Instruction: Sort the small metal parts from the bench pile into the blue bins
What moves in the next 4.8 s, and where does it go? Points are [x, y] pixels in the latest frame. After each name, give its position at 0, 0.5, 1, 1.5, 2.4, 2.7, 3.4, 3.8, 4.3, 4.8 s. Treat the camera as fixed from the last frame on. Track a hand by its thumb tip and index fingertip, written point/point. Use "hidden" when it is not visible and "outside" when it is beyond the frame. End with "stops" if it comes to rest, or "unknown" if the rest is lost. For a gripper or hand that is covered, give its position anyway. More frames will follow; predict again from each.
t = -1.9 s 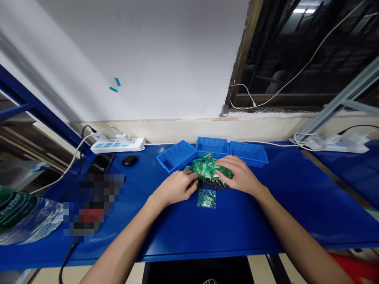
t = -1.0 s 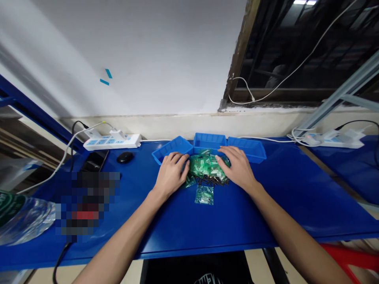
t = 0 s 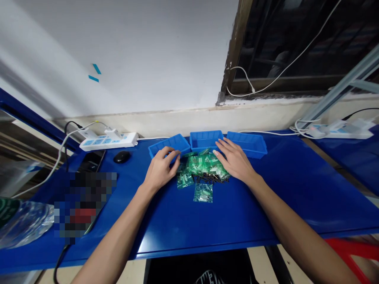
small clear bag of green parts: hidden [210, 156] [204, 152] [195, 153] [162, 154] [162, 154] hidden hidden hidden hidden
small clear bag of green parts: hidden hidden hidden [199, 164] [198, 155] [199, 155] [177, 154] [163, 153] [163, 153] hidden
small clear bag of green parts: hidden hidden hidden hidden hidden hidden [211, 166] [212, 158] [205, 164] [171, 154]
left hand: [178, 156]/[182, 154] [183, 161]/[188, 159] [195, 161]/[196, 155] [186, 155]/[186, 151] [189, 155]/[187, 156] [197, 162]/[191, 156] [184, 158]/[186, 153] [190, 160]/[193, 154] [197, 159]/[199, 158] [178, 151]/[179, 149]
right hand: [213, 152]/[211, 143] [210, 151]/[204, 149] [212, 149]/[215, 149] [207, 158]/[207, 151] [203, 162]/[203, 153] [200, 165]/[205, 164] [207, 167]/[200, 159] [217, 151]/[208, 149] [207, 154]/[209, 151] [222, 145]/[217, 141]

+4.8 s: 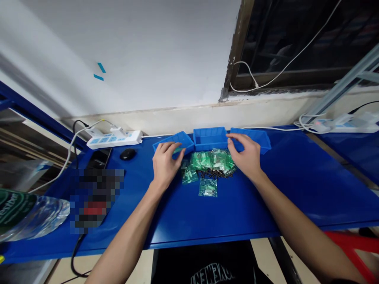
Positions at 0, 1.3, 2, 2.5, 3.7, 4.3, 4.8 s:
small clear bag of green parts: [201, 159] [201, 159] [205, 159] [197, 146] [174, 149] hidden hidden
small clear bag of green parts: hidden hidden hidden [206, 161] [209, 156] [174, 145] [173, 148]
left hand: [183, 147]/[183, 146] [200, 160]/[199, 149] [200, 160]/[204, 157] [191, 151]/[192, 149] [206, 159]/[204, 156] [185, 151]/[186, 151] [197, 158]/[201, 153]
right hand: [226, 141]/[221, 137] [235, 143]/[228, 140] [214, 159]/[204, 152] [213, 153]/[213, 151] [212, 152]/[212, 149] [209, 165]/[200, 157] [211, 157]/[204, 155]

